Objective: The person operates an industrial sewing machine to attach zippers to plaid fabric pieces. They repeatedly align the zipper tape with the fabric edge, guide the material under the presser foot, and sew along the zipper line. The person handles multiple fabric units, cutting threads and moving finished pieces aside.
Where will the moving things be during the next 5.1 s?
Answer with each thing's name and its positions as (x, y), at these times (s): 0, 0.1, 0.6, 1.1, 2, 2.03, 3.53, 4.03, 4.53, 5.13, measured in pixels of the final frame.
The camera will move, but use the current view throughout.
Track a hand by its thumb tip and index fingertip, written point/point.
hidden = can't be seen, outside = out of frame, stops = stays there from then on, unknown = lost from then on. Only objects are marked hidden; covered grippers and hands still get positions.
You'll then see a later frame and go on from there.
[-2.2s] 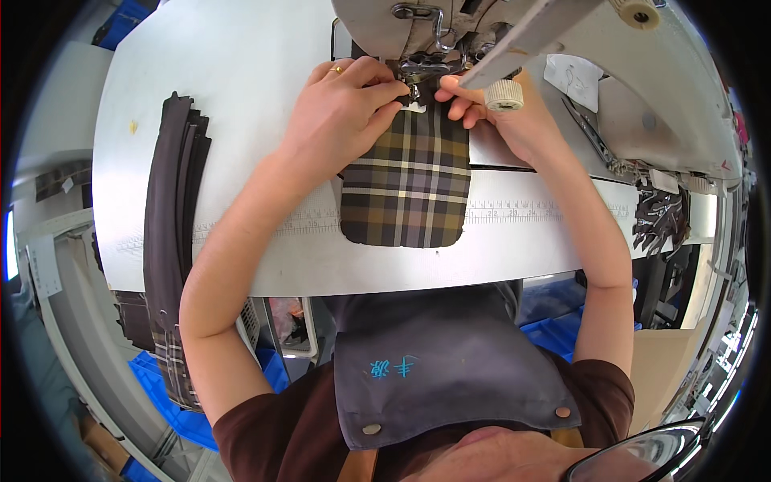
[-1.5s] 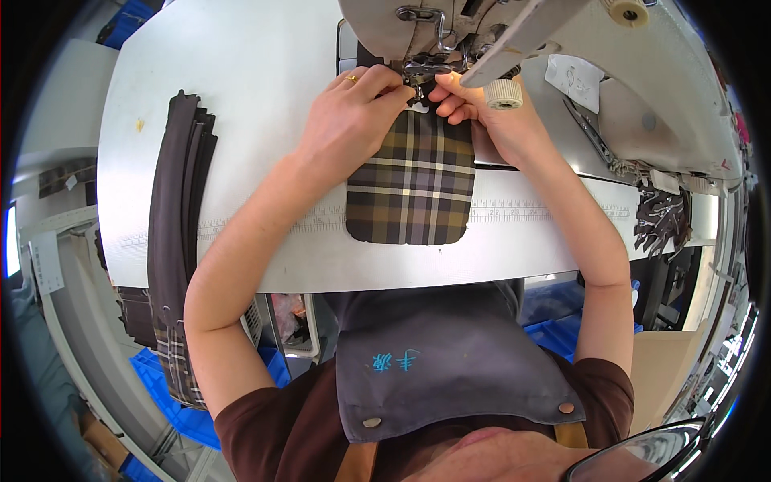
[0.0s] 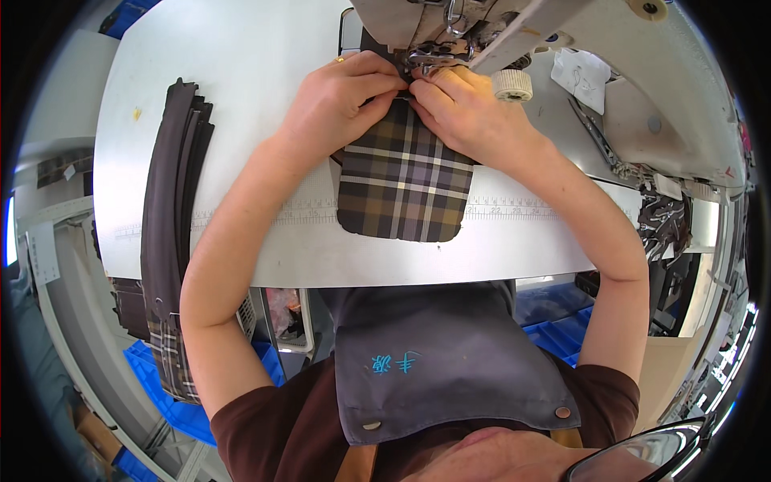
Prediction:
plaid fabric panel with zipper: (404, 169) (404, 167) (406, 167) (387, 123) (409, 130) (408, 130) (408, 154) (409, 148) (409, 146) (397, 131)
left hand: (390, 96)/(398, 83) (390, 97)/(398, 84) (398, 89)/(401, 78) (393, 80)/(397, 75) (398, 78)/(398, 73) (398, 78)/(399, 74) (379, 94)/(401, 86) (377, 85)/(399, 78) (378, 86)/(400, 81) outside
right hand: (424, 98)/(423, 90) (422, 96)/(421, 90) (417, 92)/(419, 79) (389, 179)/(382, 162) (424, 199)/(418, 181) (424, 200)/(418, 182) (454, 109)/(422, 88) (451, 100)/(424, 81) (453, 103)/(422, 82) (440, 130)/(436, 99)

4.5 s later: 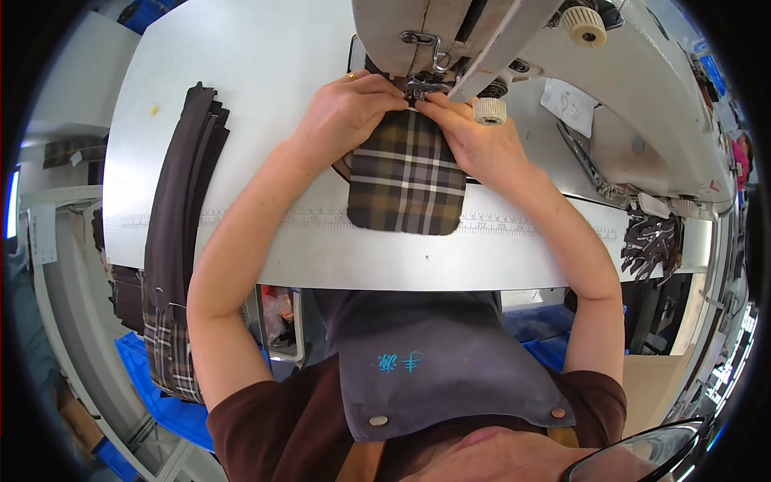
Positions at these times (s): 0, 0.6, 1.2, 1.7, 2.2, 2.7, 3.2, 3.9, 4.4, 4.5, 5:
plaid fabric panel with zipper: (406, 164) (396, 150) (380, 95) (278, 190) (362, 184) (417, 175) (417, 187) stops
left hand: (381, 107)/(401, 103) (391, 8)/(385, 3) outside (228, 267)/(247, 232) (339, 294)/(359, 225) (426, 296)/(440, 226) (378, 157)/(381, 147) (380, 116)/(394, 97) (390, 136)/(399, 116) (393, 145)/(400, 119) (397, 144)/(405, 117)
right hand: (448, 126)/(421, 105) (435, 151)/(433, 122) (425, 175)/(421, 125) (452, 88)/(459, 90) (424, 145)/(421, 102) (429, 152)/(433, 107) (431, 194)/(426, 185) (431, 163)/(423, 148) (436, 152)/(425, 137) stops

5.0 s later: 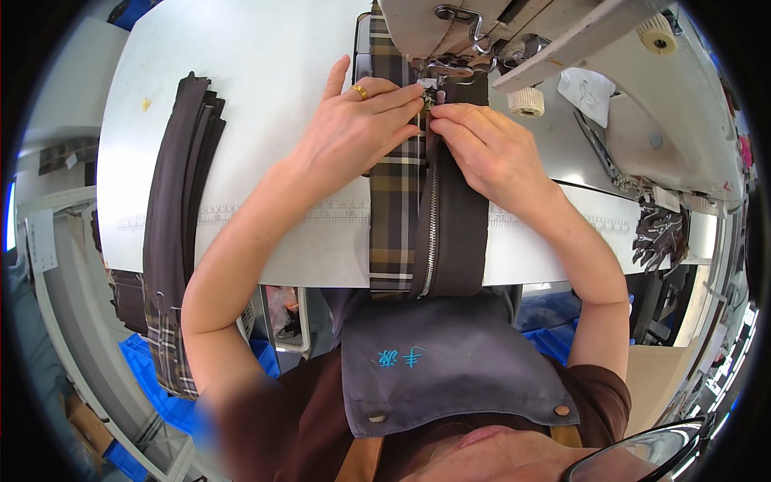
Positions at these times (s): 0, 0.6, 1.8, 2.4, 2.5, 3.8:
plaid fabric panel with zipper: (428, 171) (428, 169) (426, 174) (419, 164) (420, 163) (427, 187)
dark brown lining strip: (160, 190) (160, 190) (160, 190) (158, 225) (166, 211) (319, 273)
left hand: (408, 130)/(416, 101) (405, 169)/(409, 145) (403, 123)/(411, 109) (188, 155)/(176, 144) (179, 154)/(168, 144) (283, 282)/(336, 238)
right hand: (452, 141)/(439, 125) (442, 143)/(437, 121) (432, 152)/(428, 118) (445, 143)/(434, 113) (446, 143)/(435, 112) (440, 143)/(432, 115)

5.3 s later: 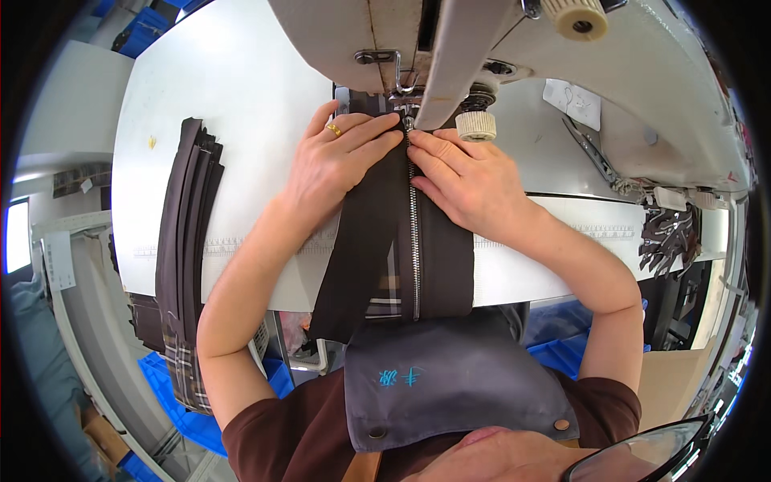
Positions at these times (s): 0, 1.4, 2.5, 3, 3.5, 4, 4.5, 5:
left hand: (369, 156)/(392, 132) (363, 169)/(402, 134) (371, 175)/(411, 133) (379, 178)/(401, 131) (376, 173)/(404, 129) (387, 180)/(407, 131) (384, 175)/(408, 129) (359, 165)/(394, 142)
right hand: (417, 181)/(417, 153) (422, 178)/(421, 149) (656, 198)/(681, 157) unknown

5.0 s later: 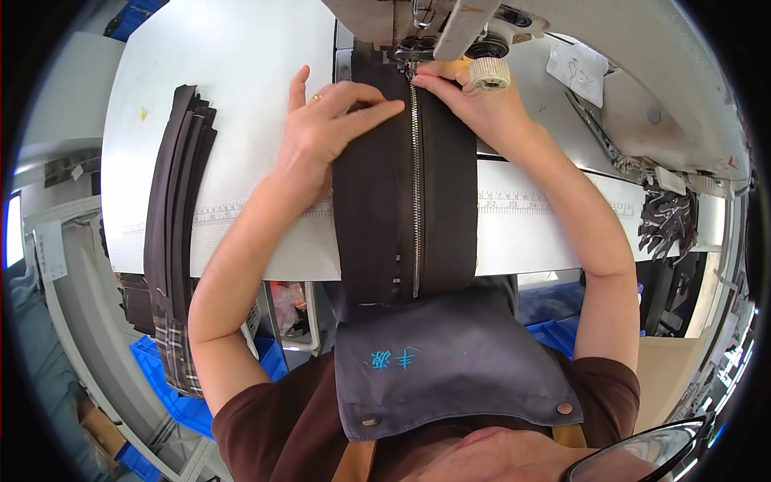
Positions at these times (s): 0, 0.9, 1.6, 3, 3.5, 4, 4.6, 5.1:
dark brown lining strip: (369, 183) (380, 181) (381, 176) (384, 191) (386, 199) (382, 238) (385, 188) (389, 183)
left hand: (358, 128)/(396, 105) (359, 139)/(401, 112) (364, 122)/(400, 90) (368, 280)/(387, 261) (369, 275)/(383, 258) (360, 240)/(389, 219) (378, 250)/(398, 238) (392, 133)/(395, 102)
right hand: (416, 85)/(425, 74) (423, 80)/(422, 66) (448, 81)/(433, 59) (460, 262)/(430, 242) (432, 273)/(419, 247) (437, 291)/(415, 267) (437, 288)/(422, 260) (439, 287)/(416, 262)

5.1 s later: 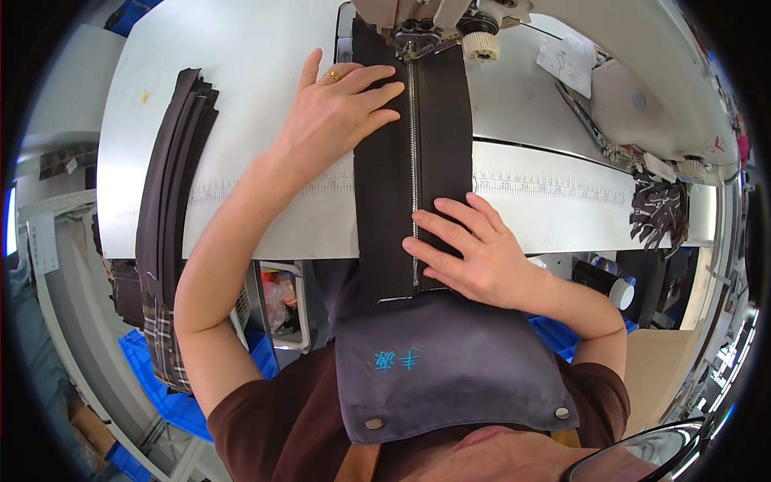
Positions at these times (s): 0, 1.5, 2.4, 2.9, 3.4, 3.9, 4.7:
plaid fabric panel with zipper: (430, 159) (407, 188) (409, 141) (408, 142) (403, 139) (399, 137) (397, 140)
dark brown lining strip: (384, 166) (375, 81) (370, 52) (371, 42) (368, 34) stops
left hand: (388, 118)/(392, 89) (391, 123)/(395, 90) (381, 99)/(389, 78) (380, 83)/(384, 74) (376, 77)/(377, 72) (380, 69)/(376, 64) (387, 70)/(391, 62)
right hand: (433, 271)/(410, 244) (432, 174)/(409, 144) (452, 57)/(436, 63) (420, 84)/(416, 75) (409, 81)/(413, 72) (437, 118)/(456, 118) (407, 146)/(398, 104)

